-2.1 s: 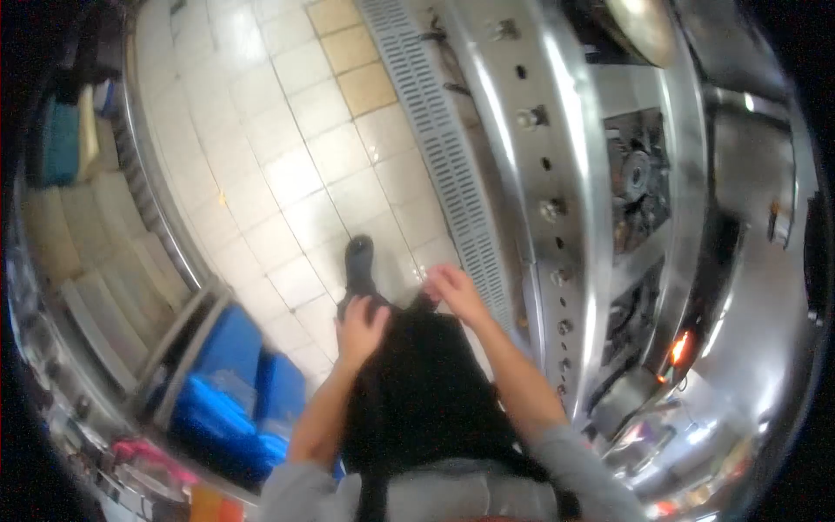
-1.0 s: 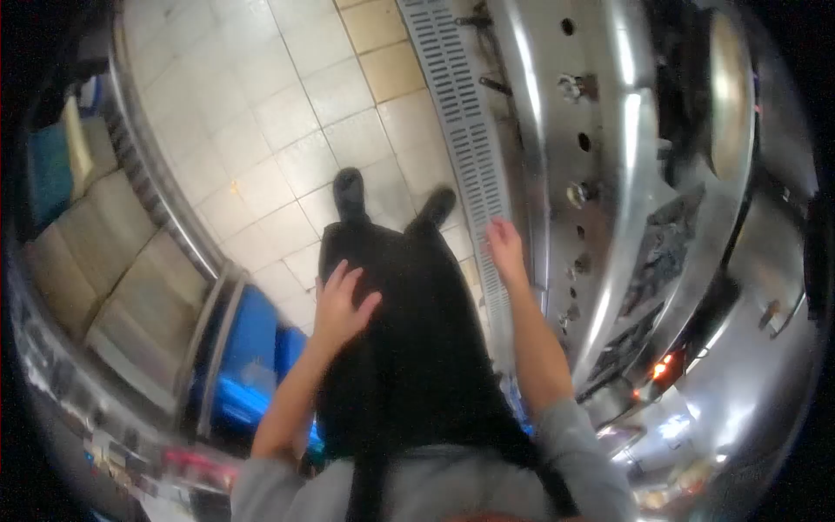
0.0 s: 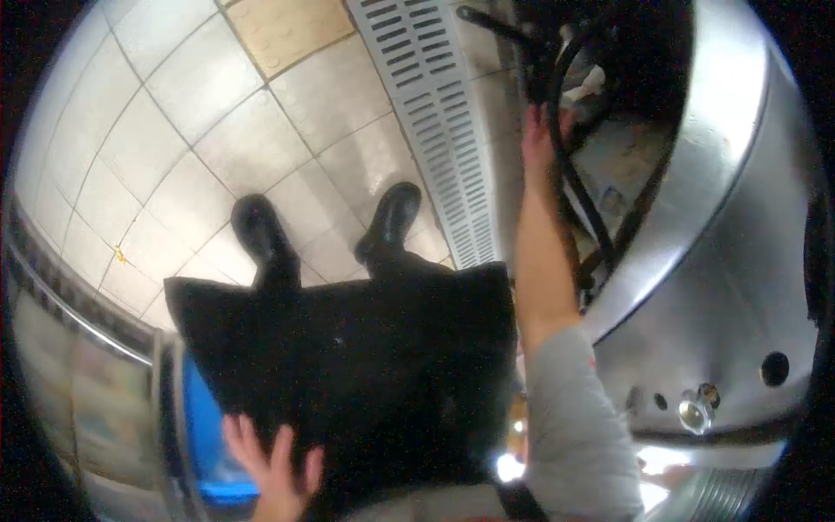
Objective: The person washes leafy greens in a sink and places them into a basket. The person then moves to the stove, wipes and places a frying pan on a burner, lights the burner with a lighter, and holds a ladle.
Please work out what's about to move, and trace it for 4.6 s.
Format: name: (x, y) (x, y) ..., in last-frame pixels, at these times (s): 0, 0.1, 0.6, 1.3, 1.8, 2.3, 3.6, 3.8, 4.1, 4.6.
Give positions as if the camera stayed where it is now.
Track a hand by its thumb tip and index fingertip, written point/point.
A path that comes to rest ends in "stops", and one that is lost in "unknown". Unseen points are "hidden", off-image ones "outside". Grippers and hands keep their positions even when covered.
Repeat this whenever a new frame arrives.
white cloth handle sleeve: (586, 84) (586, 84) (586, 68) (538, 58) (350, 72) (205, 476) hidden (44, 219) (139, 153) (141, 105)
left hand: (310, 453)/(285, 428) (309, 442)/(287, 418) (301, 439)/(271, 415) (312, 425)/(276, 399) (312, 437)/(295, 414) (307, 478)/(267, 455) unknown
right hand: (553, 110)/(559, 100) (579, 97)/(571, 84) (556, 62)/(570, 59) (520, 65)/(519, 58) (354, 109)/(345, 105) (255, 516)/(246, 499) (76, 159)/(199, 77) outside outside/(492, 1) (530, 20)/(527, 22)

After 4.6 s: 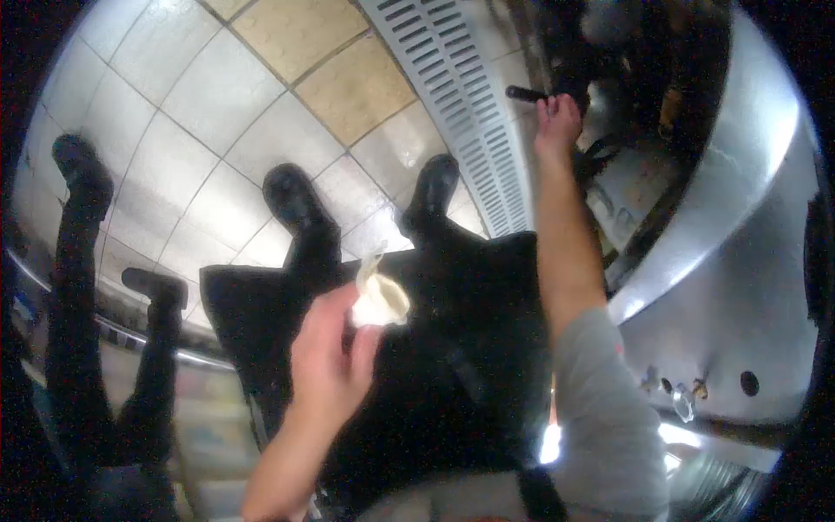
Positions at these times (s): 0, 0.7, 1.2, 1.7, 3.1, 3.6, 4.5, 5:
white cloth handle sleeve: (378, 299) (381, 297) (397, 296) (408, 287) (284, 309) hidden hidden hidden
small black frying pan: hidden hidden hidden hidden (313, 130) hidden hidden outside
left hand: (370, 324)/(356, 291) (375, 308)/(365, 274) (381, 310)/(377, 270) (389, 304)/(386, 261) (322, 315)/(343, 310) unknown
right hand: (565, 97)/(562, 95) (567, 76)/(563, 76) (566, 82)/(564, 80) (579, 64)/(574, 58) (378, 351)/(365, 332) unknown

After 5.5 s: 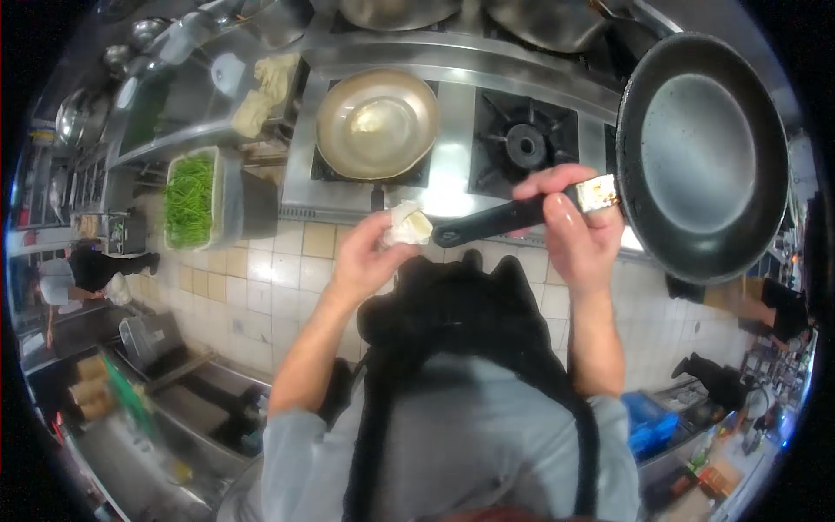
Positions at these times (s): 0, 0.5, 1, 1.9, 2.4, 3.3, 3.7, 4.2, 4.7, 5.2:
white cloth handle sleeve: (408, 226) (416, 241) (435, 235) (460, 237) (519, 206) (550, 206) (546, 195) (533, 183) (537, 211) (538, 234)
small black frying pan: (702, 158) (682, 147) (633, 137) (533, 138) (523, 114) (527, 128) (529, 125) (531, 108) (540, 132) (548, 136)
left hand: (414, 249)/(406, 214) (422, 263)/(407, 226) (439, 265)/(427, 227) (463, 247)/(463, 258) (525, 193)/(527, 204) (540, 174)/(547, 183) (541, 187)/(544, 195) (541, 161)/(541, 172) (544, 193)/(543, 204) (548, 218)/(549, 219)
right hand: (555, 199)/(543, 181) (526, 197)/(514, 179) (489, 205)/(478, 194) (479, 221)/(466, 215) (560, 236)/(548, 237) (555, 214)/(543, 223) (550, 207)/(537, 216) (581, 240)/(569, 239) (608, 277)/(601, 277) (608, 307)/(601, 305)

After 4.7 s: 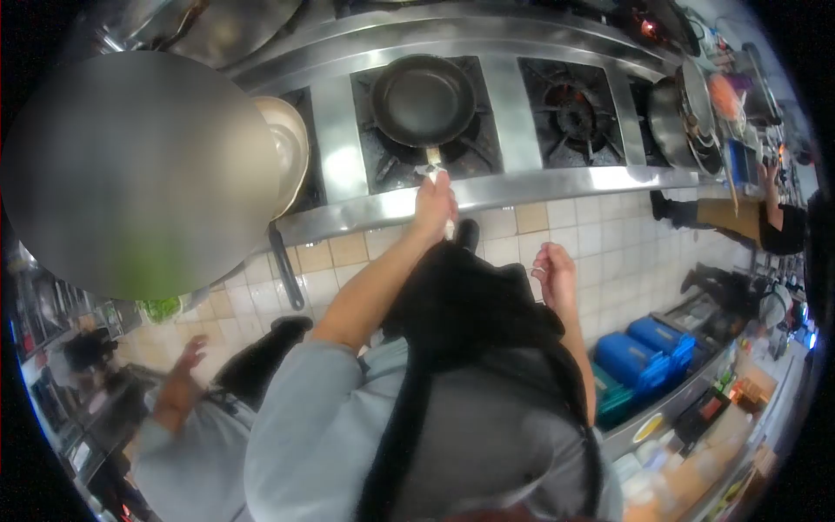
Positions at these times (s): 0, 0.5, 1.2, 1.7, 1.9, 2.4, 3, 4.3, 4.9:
white cloth handle sleeve: (441, 196) (451, 221) (444, 209) (444, 209) (444, 209) (444, 209) (444, 201) hidden hidden
left hand: (444, 173)/(448, 185) (458, 198)/(462, 198) (419, 178)/(417, 175) (392, 233)/(390, 226) (383, 269)/(381, 259) (429, 211)/(418, 189) (429, 204)/(428, 194) (529, 308)/(533, 300) (568, 364)/(570, 361)
right hand: (553, 246)/(545, 246) (563, 277)/(556, 275) (568, 273)/(561, 271) (520, 272)/(521, 264) (538, 273)/(537, 269) (551, 320)/(549, 315) (448, 221)/(441, 227) (642, 392)/(639, 385) outside

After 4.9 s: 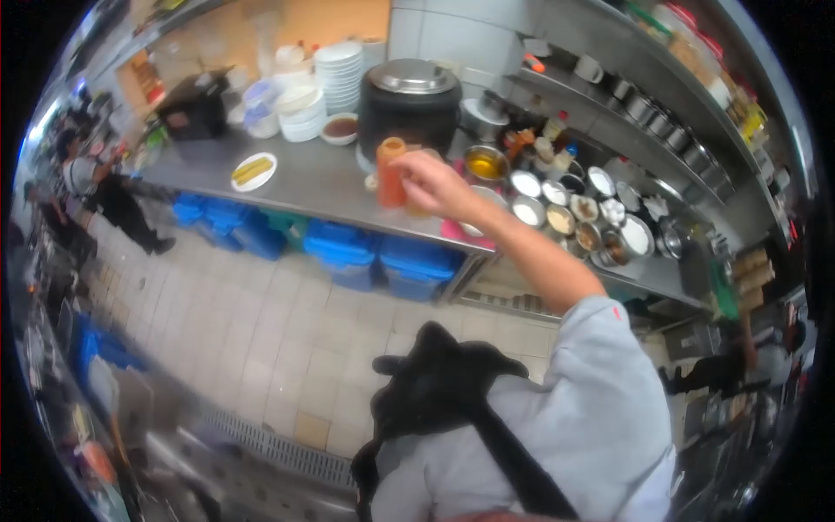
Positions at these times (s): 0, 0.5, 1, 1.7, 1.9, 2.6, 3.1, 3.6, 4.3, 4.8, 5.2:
orange long-neck lighter: (534, 63) (534, 63) (534, 63) (538, 65) (561, 59) (488, 130) (394, 368) (353, 498) outside outside outside
left hand: (348, 417)/(343, 411) (384, 355)/(379, 351) (408, 302)/(402, 302) (404, 298)/(397, 300) (400, 305)/(392, 307) (422, 213)/(411, 209) (387, 438)/(377, 432) outside (482, 517)/(483, 513) outside outside
right hand: (409, 185)/(394, 168) (518, 94)/(523, 77) (534, 75)/(539, 58) (553, 75)/(552, 62) (576, 68)/(581, 59) (526, 117)/(515, 108) (440, 332)/(403, 335) (380, 512)/(371, 514) outside outside outside

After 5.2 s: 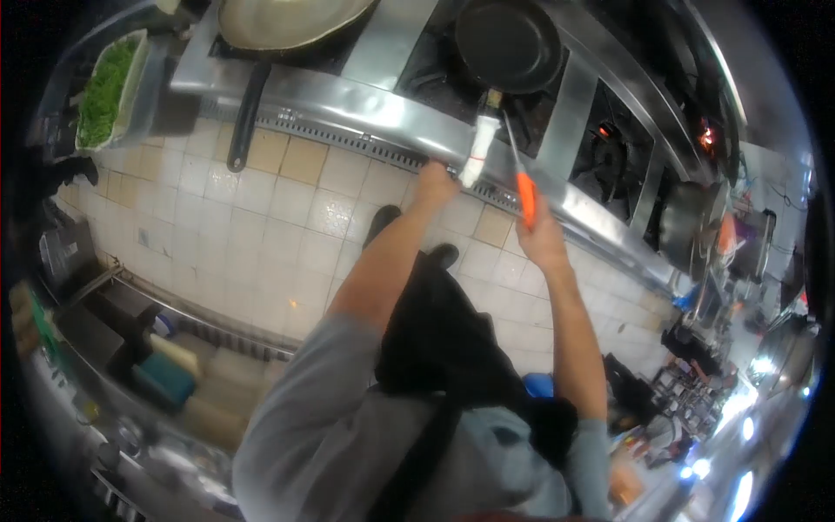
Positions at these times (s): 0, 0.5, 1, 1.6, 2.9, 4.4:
orange long-neck lighter: (526, 196) (520, 171) (511, 160) (507, 159) (545, 339) outside
left hand: (457, 182)/(446, 171) (466, 163)/(456, 157) (468, 163)/(455, 149) (466, 166)/(455, 155) (479, 184)/(471, 185) (525, 300)/(515, 296)
right hand: (522, 217)/(535, 187) (521, 198)/(527, 162) (510, 188)/(514, 152) (504, 186)/(511, 153) (532, 354)/(552, 333) outside

